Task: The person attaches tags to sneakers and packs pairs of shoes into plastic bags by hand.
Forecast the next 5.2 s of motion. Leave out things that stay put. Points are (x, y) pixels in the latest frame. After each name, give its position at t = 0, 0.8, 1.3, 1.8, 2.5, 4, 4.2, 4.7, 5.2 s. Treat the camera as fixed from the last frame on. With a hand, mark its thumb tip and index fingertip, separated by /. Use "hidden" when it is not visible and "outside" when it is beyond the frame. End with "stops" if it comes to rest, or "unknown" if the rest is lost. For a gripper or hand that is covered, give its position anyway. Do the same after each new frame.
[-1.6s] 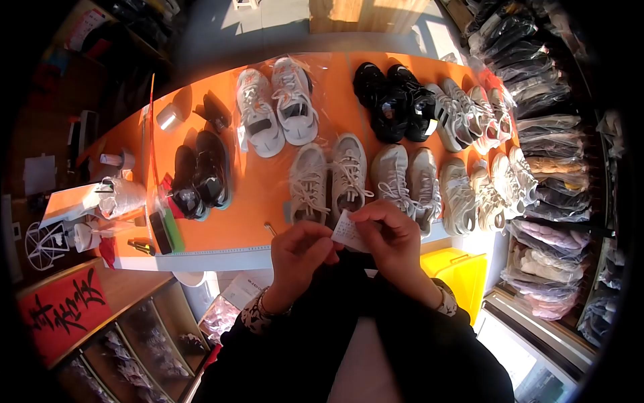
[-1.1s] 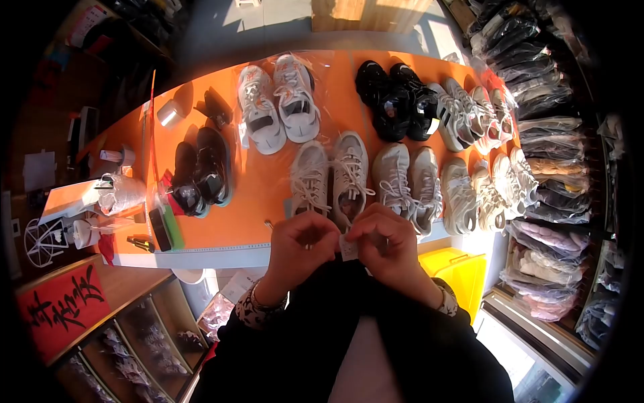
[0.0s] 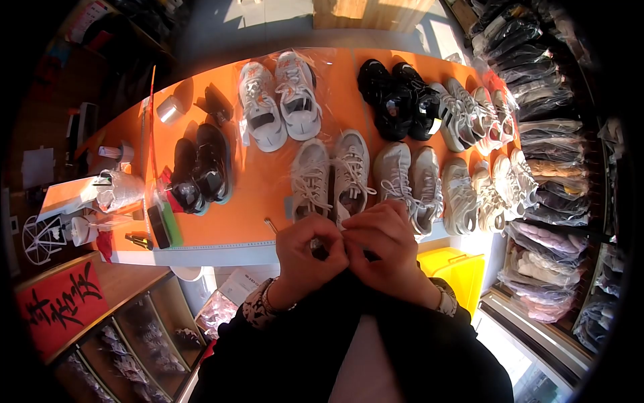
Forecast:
white printed label: (342, 216) (339, 213) (347, 238) (387, 219) (354, 185) hidden hidden hidden hidden
left hand: (338, 241)/(336, 239) (336, 238)/(333, 233) (335, 233)/(329, 239) (274, 204)/(285, 221) (210, 81)/(214, 88) (212, 124)/(208, 116) (246, 206)/(244, 198) (328, 229)/(323, 217) (332, 232)/(330, 223)
right hand: (351, 242)/(352, 234) (350, 242)/(349, 232) (353, 233)/(356, 227) (376, 208)/(376, 203) (347, 180)/(339, 165) (354, 194)/(346, 184) (363, 217)/(356, 208) (374, 259)/(372, 248) (358, 230)/(351, 216)

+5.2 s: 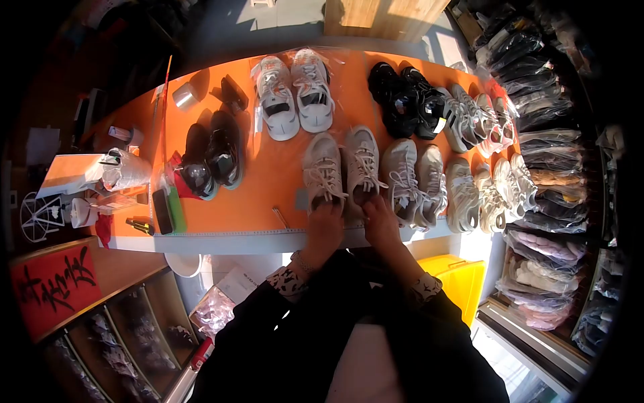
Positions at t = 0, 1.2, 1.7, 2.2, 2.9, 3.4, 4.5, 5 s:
white printed label: hidden (296, 229) (302, 237) (303, 236) (305, 238) (288, 216) hidden hidden
left hand: (341, 219)/(339, 211) (291, 230)/(290, 229) (293, 245)/(297, 244) (296, 241)/(299, 243) (298, 243)/(302, 244) (280, 223)/(282, 223) (293, 207)/(283, 190) unknown
right hand: (367, 218)/(361, 203) (340, 242)/(340, 237) (335, 231)/(335, 230) (338, 231)/(336, 233) (335, 232)/(332, 235) (334, 238)/(336, 234) (521, 128)/(520, 126) unknown

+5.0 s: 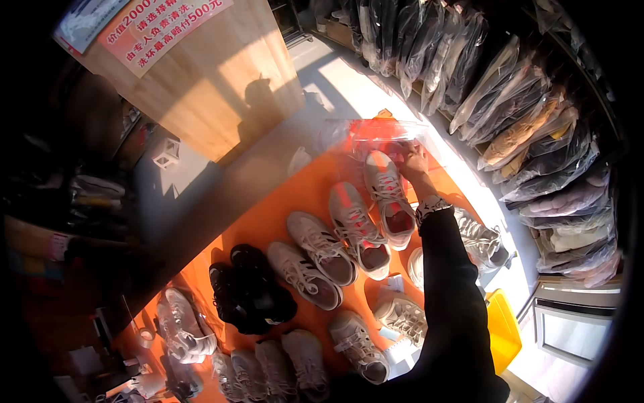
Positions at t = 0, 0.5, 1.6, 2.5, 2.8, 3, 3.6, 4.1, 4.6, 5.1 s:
clear plastic bag with red print: (370, 136) (375, 132) (262, 361) (226, 375) (220, 379) (230, 381) (224, 386) (230, 376) (210, 379) (208, 375)

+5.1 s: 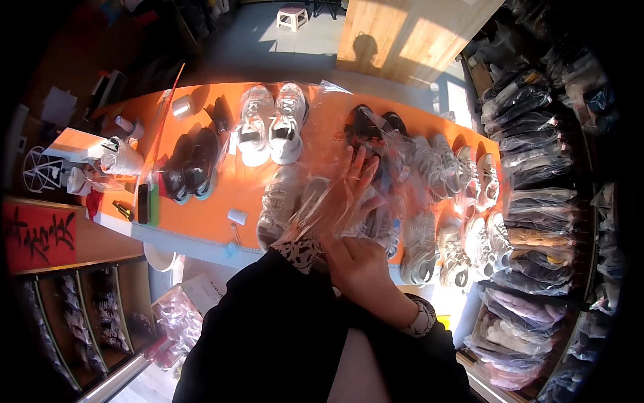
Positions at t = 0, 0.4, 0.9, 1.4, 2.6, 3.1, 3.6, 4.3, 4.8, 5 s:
pair of beige-white sneakers: (292, 207) (292, 207) (295, 215) (270, 250) (340, 215) (348, 204) (327, 202) (325, 206) (323, 205) (321, 202)
clear plastic bag with red print: (357, 161) (371, 173) (377, 173) (384, 171) (400, 173) (394, 158) (371, 150) stops
left hand: (379, 200)/(377, 161) (301, 244)/(299, 239) (305, 243)/(289, 249) (220, 261)/(202, 258) (311, 249)/(314, 232) (317, 243)/(320, 223) (304, 238)/(302, 232) (300, 237)/(301, 239) stops
right hand: (331, 249)/(328, 238) (384, 203)/(385, 199) (382, 212)/(382, 205) (381, 205)/(388, 200) (352, 237)/(351, 230) (343, 246)/(336, 231) (385, 217)/(395, 204) (364, 212)/(390, 192) (377, 201)/(384, 202) (371, 223)/(379, 226)

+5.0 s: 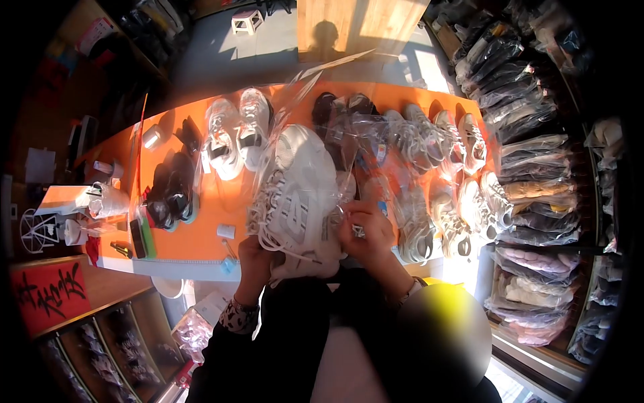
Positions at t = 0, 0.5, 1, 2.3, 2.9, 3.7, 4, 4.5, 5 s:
pair of beige-white sneakers: (298, 201) (316, 205) (310, 200) (323, 193) (300, 175) (296, 174) (290, 176) (283, 174) (291, 173)
clear plastic bag with red print: (327, 141) (337, 158) (327, 149) (329, 153) (292, 152) (305, 154) (293, 160) (296, 164) (290, 168)
left hand: (278, 241)/(280, 241) (294, 247)/(294, 236) (292, 247)/(291, 236) (310, 252)/(306, 245) (274, 229)/(271, 212) (265, 218)/(266, 204) (252, 219)/(257, 203) (246, 208)/(248, 190) (254, 217)/(256, 199)
right hand: (344, 216)/(352, 218) (353, 231)/(362, 207) (338, 241)/(332, 220) (310, 266)/(297, 248) (346, 244)/(338, 225) (344, 260)/(339, 255) (339, 238)/(347, 221) (324, 266)/(326, 257) (344, 254)/(350, 239)

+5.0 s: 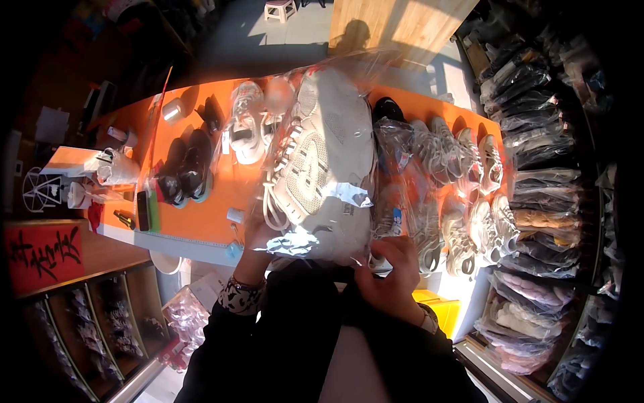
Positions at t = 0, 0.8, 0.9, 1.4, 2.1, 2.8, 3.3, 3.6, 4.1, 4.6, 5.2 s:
pair of beige-white sneakers: (320, 167) (319, 170) (323, 171) (316, 163) (322, 162) (314, 158) (279, 156) (231, 162) (175, 254) (188, 235) (193, 233)
clear plastic bag with red print: (324, 163) (325, 169) (325, 168) (317, 172) (329, 169) (323, 168) (280, 176) (240, 182) (181, 269) (191, 252) (194, 244)
left hand: (277, 207)/(280, 189) (301, 213)/(299, 205) (304, 218)/(303, 210) (299, 218)/(297, 214) (299, 211)/(278, 186) (292, 206)/(283, 190) (260, 215)/(265, 211) (234, 231)/(233, 230) (172, 281)/(168, 284) (182, 259)/(180, 260) (189, 262)/(181, 253)
right hand: (364, 257)/(375, 243) (346, 272)/(345, 269) (338, 269)/(334, 264) (366, 260)/(371, 259) (344, 262)/(357, 244) (340, 277)/(348, 275) (325, 286)/(337, 274) (321, 293)/(327, 299) (314, 281)/(321, 286) (301, 271)/(307, 275) (374, 246)/(378, 244)

